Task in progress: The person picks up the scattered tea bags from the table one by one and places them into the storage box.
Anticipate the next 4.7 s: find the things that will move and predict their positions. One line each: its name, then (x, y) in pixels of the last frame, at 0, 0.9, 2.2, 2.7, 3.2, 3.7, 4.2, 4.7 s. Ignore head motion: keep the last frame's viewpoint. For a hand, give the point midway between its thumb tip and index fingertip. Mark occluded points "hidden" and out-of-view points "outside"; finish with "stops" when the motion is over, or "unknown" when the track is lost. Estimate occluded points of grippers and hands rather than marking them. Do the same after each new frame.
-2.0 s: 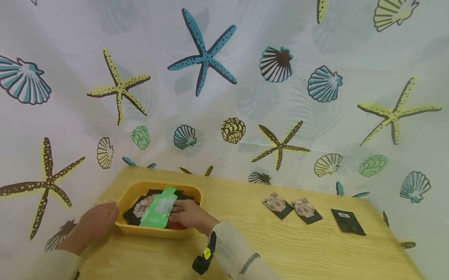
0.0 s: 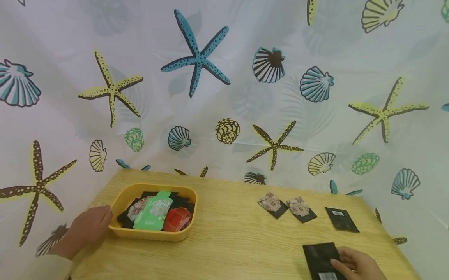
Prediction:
black tea bag with barcode: (323, 262) (156, 215) (131, 214) stops
green and black patterned tea bag: hidden hidden hidden hidden (274, 277) (185, 207) (178, 206) (178, 206)
right hand: (325, 251) (172, 204) unknown

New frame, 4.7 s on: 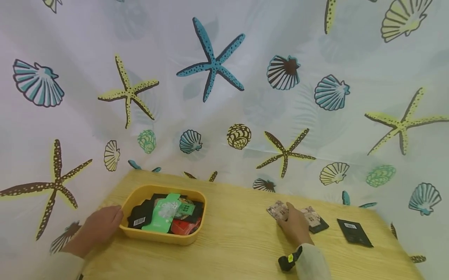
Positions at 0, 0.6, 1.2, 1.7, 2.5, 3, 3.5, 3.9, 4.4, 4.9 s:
beige and black patterned tea bag: (279, 212) (270, 212) (222, 203) (205, 211) stops
beige and black patterned tea bag: (315, 219) (315, 219) (315, 219) (315, 219) (292, 218) (260, 203) (190, 208) (167, 203) (164, 201) (147, 203)
right hand: (281, 206) (271, 206) (217, 200) (226, 199) (292, 218) (262, 205) (197, 206) (172, 206) (172, 205) (162, 211)

